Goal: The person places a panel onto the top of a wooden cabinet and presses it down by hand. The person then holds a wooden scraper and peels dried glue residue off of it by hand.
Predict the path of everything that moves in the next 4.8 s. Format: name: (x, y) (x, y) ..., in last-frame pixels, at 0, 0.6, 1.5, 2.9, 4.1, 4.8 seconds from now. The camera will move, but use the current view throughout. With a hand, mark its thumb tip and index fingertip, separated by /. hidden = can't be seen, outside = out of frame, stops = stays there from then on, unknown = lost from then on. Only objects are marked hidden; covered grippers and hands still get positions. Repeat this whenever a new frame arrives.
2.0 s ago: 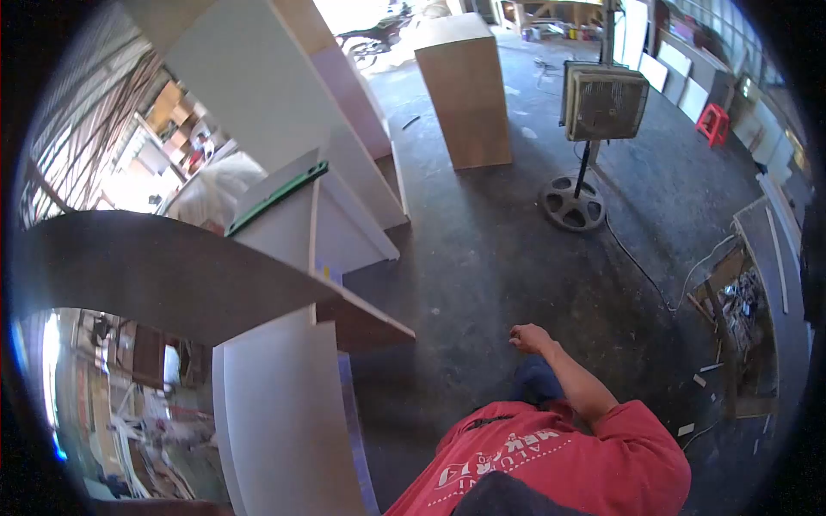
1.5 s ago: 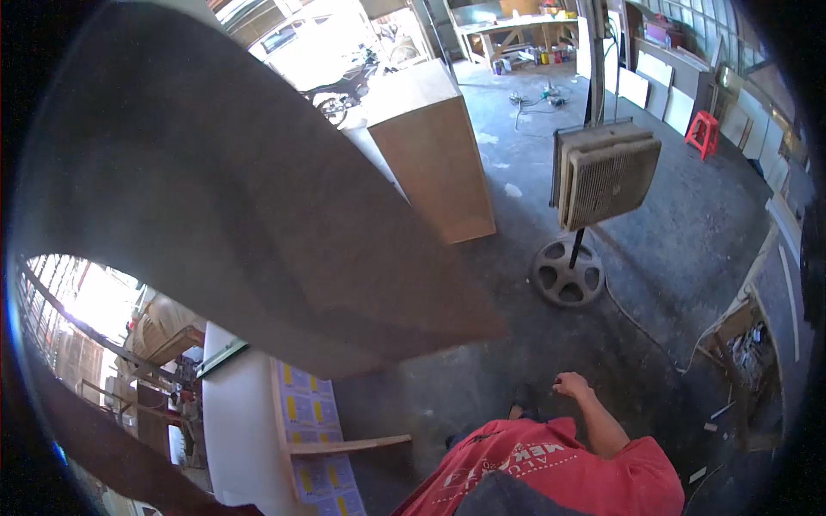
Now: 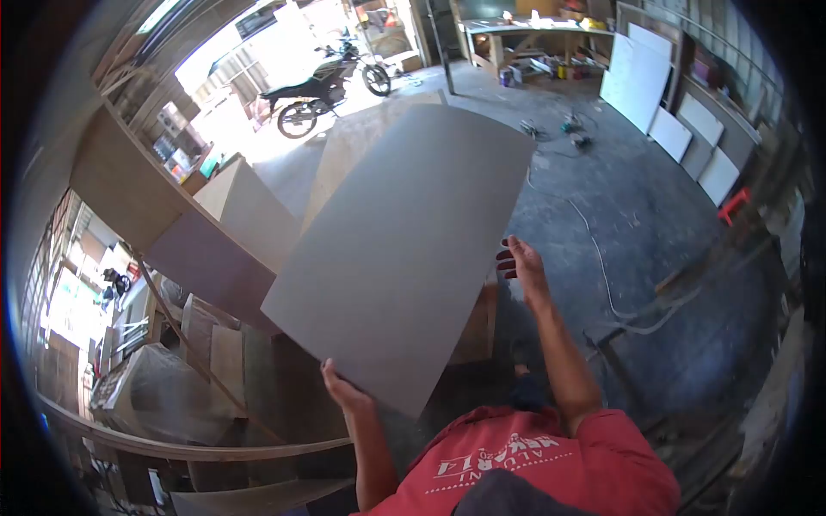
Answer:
grey laminate panel: (400, 252) (394, 212) (397, 224) (389, 198) (390, 231) (373, 240)
left hand: (334, 361)/(340, 347) (390, 303)/(396, 311) (386, 300)/(397, 306) (445, 315)/(438, 324) (491, 292)/(489, 301) (464, 250)/(451, 256)
right hand: (510, 244)/(506, 252) (466, 152)/(471, 163) (452, 148)/(463, 159) (437, 95)/(442, 100) (431, 93)/(434, 96) (419, 95)/(418, 85)

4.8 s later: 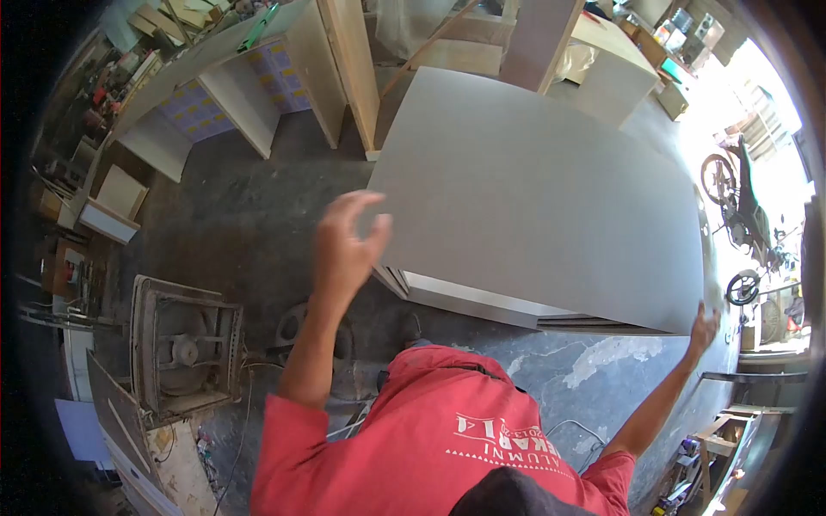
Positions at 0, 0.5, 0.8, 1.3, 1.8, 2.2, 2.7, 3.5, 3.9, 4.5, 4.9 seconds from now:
left hand: (385, 223)/(382, 204) (521, 150)/(519, 124) (475, 98)/(464, 77) (469, 96)/(460, 78) (466, 94)/(460, 77) (467, 94)/(461, 76) (473, 92)/(469, 71) (563, 414)/(589, 392) (496, 370)/(497, 357) (443, 356)/(438, 362) (561, 322)/(590, 303)
right hand: (701, 302)/(714, 307) (599, 231)/(614, 209) (604, 228)/(622, 211) (481, 159)/(487, 127) (654, 156)/(666, 155) (696, 247)/(705, 249) (594, 290)/(620, 279) (540, 474)/(565, 426) (465, 437)/(452, 436) (461, 458)/(452, 451) (485, 450)/(478, 444)

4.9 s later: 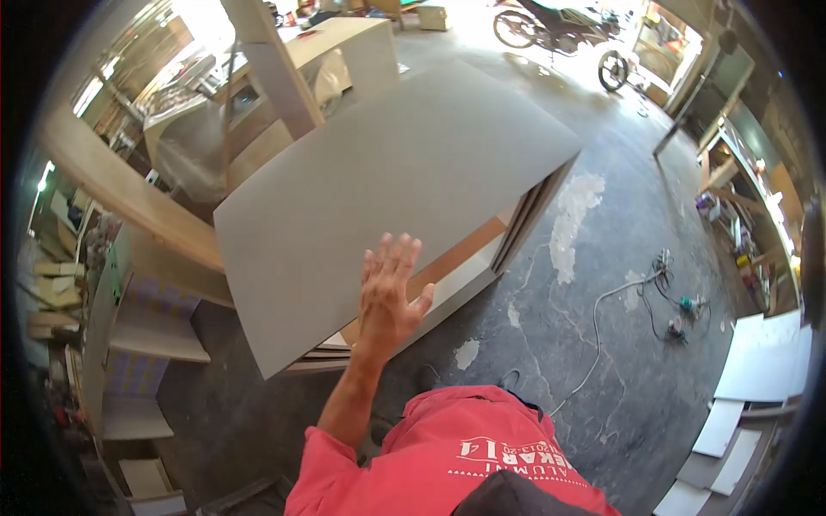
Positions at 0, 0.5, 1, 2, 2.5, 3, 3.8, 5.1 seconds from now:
grey laminate panel: (381, 200) (369, 193) (244, 157) (399, 203) (385, 205) stops
left hand: (421, 282)/(421, 248) (388, 262)/(396, 245) unknown
right hand: (540, 398)/(534, 398) (527, 369)/(523, 369) (502, 330)/(500, 317) (551, 202)/(551, 210) (358, 174)/(343, 156) (441, 148)/(436, 126) (504, 134)/(506, 118) (351, 131)/(351, 114)

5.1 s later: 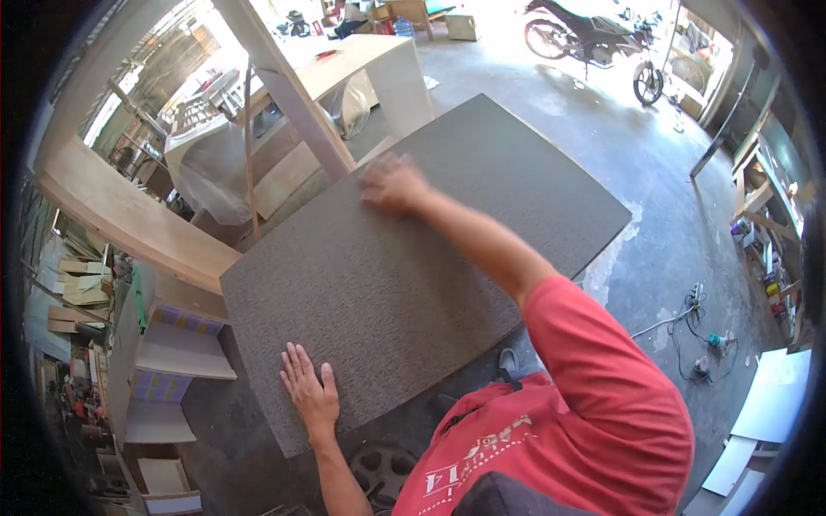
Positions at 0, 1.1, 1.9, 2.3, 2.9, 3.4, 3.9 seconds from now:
left hand: (324, 366)/(296, 347) (521, 283)/(515, 245) (317, 384)/(295, 366) (347, 350)/(324, 307) (276, 258)/(262, 244) (270, 324)/(245, 311) (572, 331)/(562, 311)
right hand: (368, 199)/(368, 175) (544, 223)/(541, 206) (543, 227)/(546, 200) (543, 224)/(546, 197) (548, 221)/(552, 197) (606, 310)/(618, 293) (611, 419)/(609, 421)

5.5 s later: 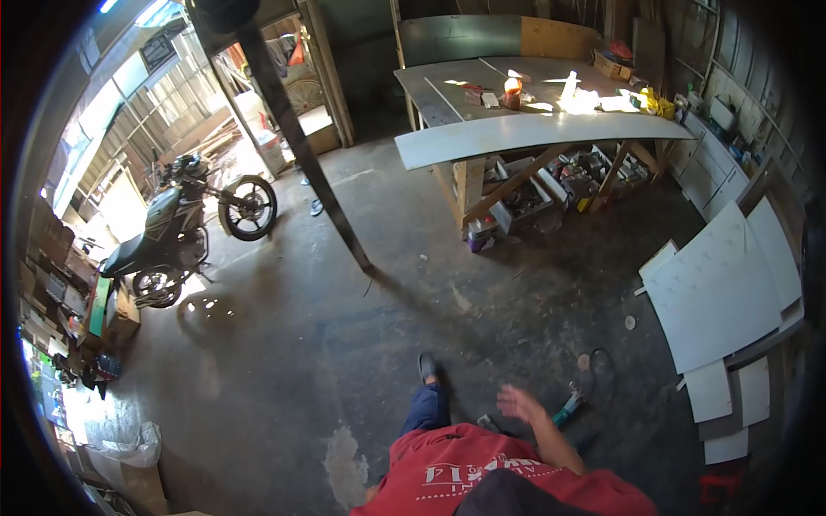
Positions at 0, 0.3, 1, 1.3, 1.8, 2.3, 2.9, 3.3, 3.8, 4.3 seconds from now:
brown wooden glue scraper: (518, 75) (518, 75) (518, 75) (510, 83) (495, 70) (381, 277) hidden hidden hidden hidden
plastic bottle of amber glue: (512, 94) (512, 94) (512, 94) (513, 103) (491, 101) (406, 318) outside hidden hidden hidden
left hand: (379, 467)/(382, 468) (401, 376)/(398, 378) (475, 253)/(469, 263) (506, 253)/(499, 264) (515, 286)/(508, 293) (463, 339)/(414, 374) outside unknown
right hand: (508, 389)/(501, 392) (481, 252)/(485, 251) (519, 92)/(529, 96) (507, 98)/(514, 100) (486, 98)/(488, 90) (430, 316)/(385, 308) outside unknown

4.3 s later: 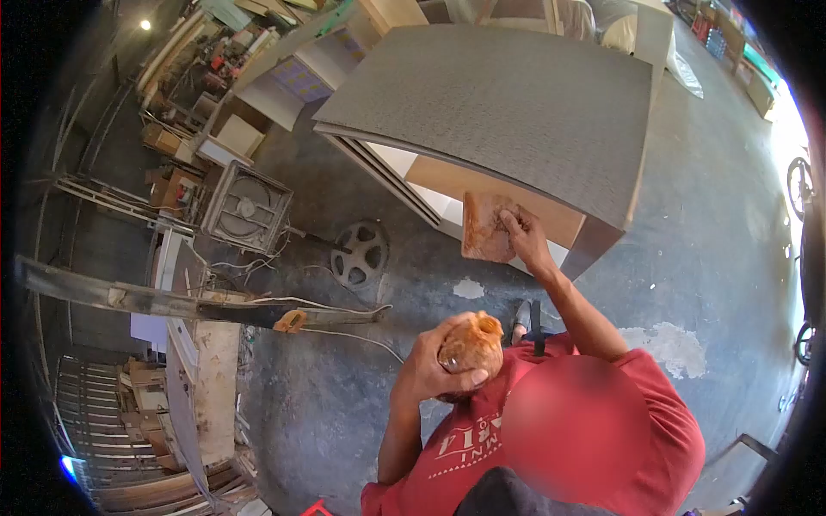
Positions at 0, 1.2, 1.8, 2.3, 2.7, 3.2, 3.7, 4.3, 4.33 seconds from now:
brown wooden glue scraper: (490, 227) (522, 277) (472, 236) (436, 190) (459, 195) (444, 181) (411, 150) (402, 122) (402, 121)
left hand: (483, 375)/(474, 320) (473, 172)/(471, 168) (456, 206)/(489, 210) (458, 204)/(486, 193) (465, 211)/(494, 196) (462, 152)/(495, 163) (466, 121)/(454, 138) (445, 101)/(435, 119) (444, 101)/(434, 119)
right hand: (506, 217)/(503, 223) (532, 304)/(538, 301) (497, 258)/(510, 250) (440, 187)/(451, 186) (456, 202)/(460, 203) (415, 200)/(419, 203) (413, 165)/(415, 178) (381, 139)/(387, 130) (381, 138)/(387, 129)

